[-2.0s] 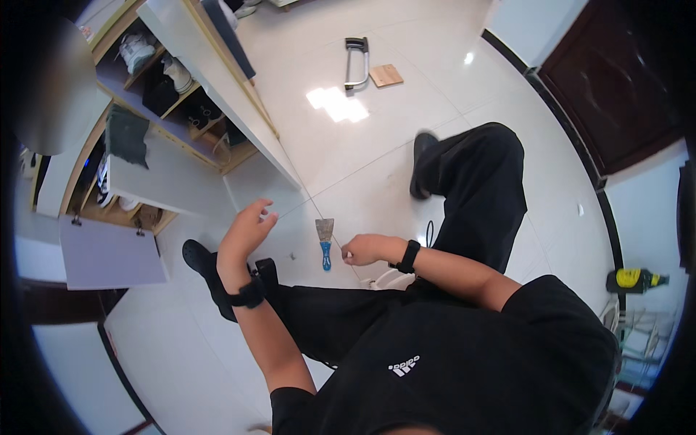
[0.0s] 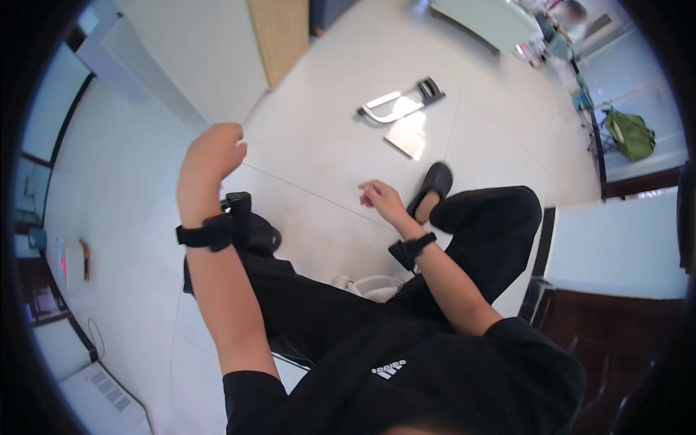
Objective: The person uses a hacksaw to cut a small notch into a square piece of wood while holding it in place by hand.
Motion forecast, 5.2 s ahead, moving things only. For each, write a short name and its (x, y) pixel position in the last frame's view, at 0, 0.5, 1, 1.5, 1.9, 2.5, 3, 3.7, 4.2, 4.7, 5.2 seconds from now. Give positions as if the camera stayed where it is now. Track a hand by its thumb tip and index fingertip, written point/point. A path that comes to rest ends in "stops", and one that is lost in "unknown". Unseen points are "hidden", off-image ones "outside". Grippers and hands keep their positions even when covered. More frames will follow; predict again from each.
left hand: (243, 136)/(239, 128) (317, 154)/(314, 142) (303, 118)/(302, 108) (290, 149)/(287, 138) (301, 131)/(298, 121) (286, 105)/(283, 98) (274, 86)/(271, 81) (259, 111)/(254, 108) (215, 161)/(209, 152) (232, 187)/(227, 174) (234, 191)/(229, 183)
right hand: (367, 185)/(360, 186) (414, 163)/(414, 161) (427, 123)/(432, 116) (385, 183)/(385, 181) (365, 289)/(378, 299) (368, 192)/(368, 197) (397, 92)/(392, 98) (362, 82)/(355, 90) (392, 81)/(384, 86) (421, 124)/(422, 126) (430, 117)/(428, 105)

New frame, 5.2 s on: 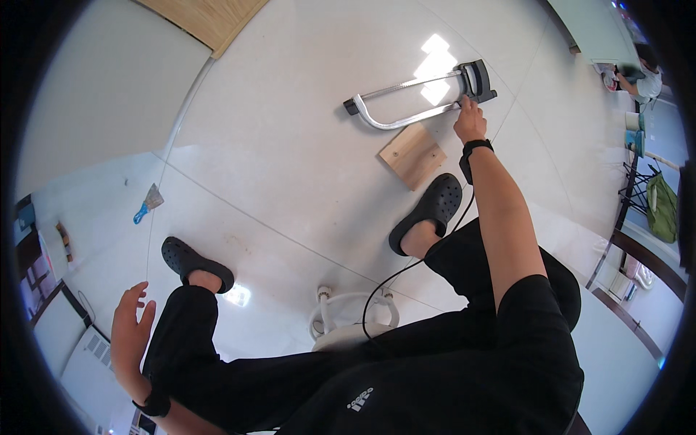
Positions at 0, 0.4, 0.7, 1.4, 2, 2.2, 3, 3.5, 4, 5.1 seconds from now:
hacksaw with black handle: (420, 98) (418, 97) (379, 106) (383, 96) (463, 117) (445, 103) (422, 100) (437, 97) hidden (280, 356)
square piece of wood: (412, 156) (412, 156) (412, 156) (412, 156) (395, 163) (393, 161) (398, 157) (396, 167) (93, 281) (265, 277)
left hand: (148, 308)/(142, 288) (152, 302)/(147, 282) (152, 291)/(147, 270) (305, 240)/(302, 230) (372, 177)/(353, 170) (368, 175)/(351, 168) (369, 177)/(361, 174) (381, 180)/(366, 171) (122, 238)/(105, 215) (272, 260)/(276, 255)
right hand: (462, 119)/(464, 99) (462, 112)/(470, 95) (446, 111)/(439, 97) (429, 115)/(431, 99) (476, 143)/(477, 164) (461, 130)/(455, 152) (432, 150)/(423, 153) (437, 144)/(430, 150) (512, 103)/(509, 119) (337, 322)/(345, 331)

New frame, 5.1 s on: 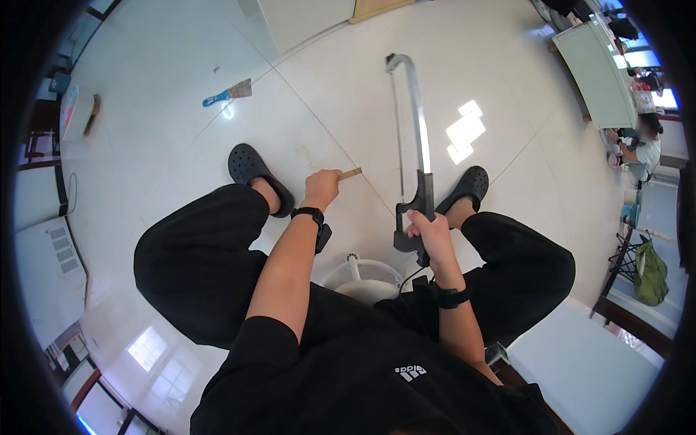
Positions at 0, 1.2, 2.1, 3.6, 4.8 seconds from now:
hacksaw with black handle: (412, 152) (362, 176) (369, 161) (367, 164) (373, 168)
square piece of wood: (337, 176) (340, 170) (346, 156) (346, 156) (353, 158)
left hand: (334, 180)/(339, 179) (335, 178)/(336, 178) (337, 162)/(340, 163) (340, 166)/(342, 166) (342, 165)/(345, 166)
right hand: (410, 211)/(412, 227) (382, 235)/(391, 248) (390, 209)/(392, 236) (388, 196)/(392, 230) (395, 205)/(399, 240)

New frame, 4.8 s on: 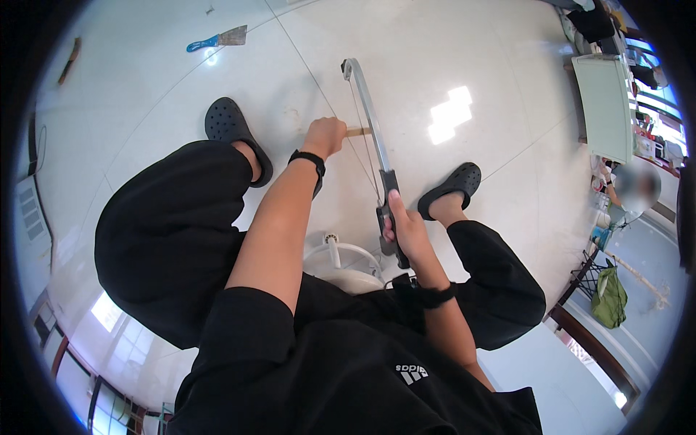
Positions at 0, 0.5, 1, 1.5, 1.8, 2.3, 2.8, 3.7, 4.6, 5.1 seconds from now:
hacksaw with black handle: (374, 152) (377, 176) (378, 176) (379, 177) (376, 180) (374, 158) (377, 148) (378, 161) (383, 169) (385, 168)
left hand: (331, 137)/(334, 137) (329, 133)/(330, 133) (332, 134)/(332, 134) (333, 151)/(337, 149) (329, 144)/(333, 143) (331, 143)/(335, 142) (336, 142)/(339, 141) (335, 137)/(338, 135) (336, 142)/(339, 142) (348, 156)/(350, 152)
right hand: (394, 198)/(391, 235) (395, 217)/(392, 254) (400, 225)/(397, 258) (400, 219)/(399, 251) (395, 224)/(394, 256) (392, 202)/(387, 237) (396, 190)/(390, 224) (399, 203)/(395, 240) (405, 208)/(399, 246) (405, 204)/(399, 236)

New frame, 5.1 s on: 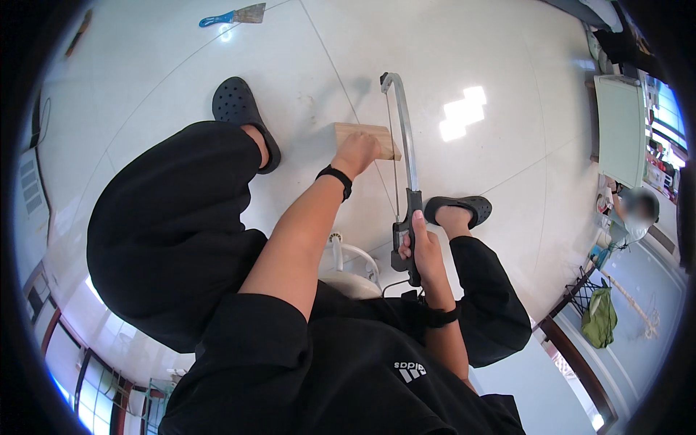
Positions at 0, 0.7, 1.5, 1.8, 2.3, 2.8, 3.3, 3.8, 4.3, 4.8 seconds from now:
hacksaw with black handle: (403, 171) (410, 175) (412, 171) (413, 173) (415, 162) (415, 168) (425, 145) (420, 148) (419, 154) (415, 142)
square piece of wood: (367, 140) (371, 142) (375, 132) (371, 125) (375, 122) (372, 124) (369, 130) (374, 129) (374, 122) (371, 128)
left hand: (364, 151)/(366, 146) (365, 149)/(367, 150) (361, 136)/(362, 136) (359, 130)/(360, 128) (364, 127)/(363, 126) (360, 131)/(360, 125) (354, 136)/(356, 131) (360, 135)/(357, 132) (361, 129)/(355, 126) (357, 130)/(358, 129)
right hand: (420, 211)/(409, 242) (422, 217)/(406, 248) (411, 220)/(393, 258) (411, 221)/(393, 259) (405, 214)/(388, 249) (409, 214)/(390, 247) (413, 191)/(390, 225) (406, 198)/(387, 227) (406, 208)/(390, 243) (408, 190)/(391, 227)

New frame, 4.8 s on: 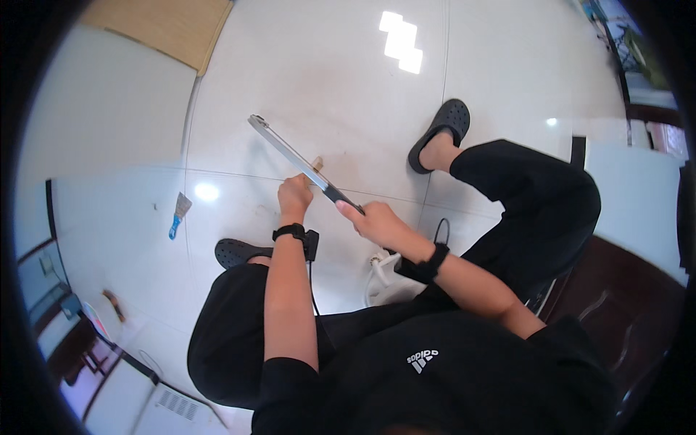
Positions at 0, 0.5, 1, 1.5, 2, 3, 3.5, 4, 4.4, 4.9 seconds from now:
hacksaw with black handle: (309, 172) (331, 185) (319, 171) (316, 187) (311, 189) (254, 122) (308, 118) (316, 81) outside (188, 154)
square piece of wood: (310, 173) (312, 173) (317, 167) (319, 169) (316, 180) (142, 252) (171, 207) (200, 221) (198, 210) (183, 198)
left hand: (303, 186)/(304, 184) (309, 187)/(310, 183) (314, 182)/(317, 178) (313, 182)/(314, 177) (308, 188)/(307, 185) (159, 290)/(150, 261) (188, 263)/(187, 219) (183, 278)/(177, 240) (198, 239)/(182, 223) (186, 222)/(172, 218)
right hand: (341, 205)/(369, 234) (364, 207)/(387, 234) (355, 187)/(379, 216) (376, 215)/(381, 229) (355, 226)/(350, 196) (331, 196)/(344, 171) (306, 240)/(315, 179) (338, 127)/(367, 145) (415, 124)/(444, 129) (378, 269)/(391, 246)

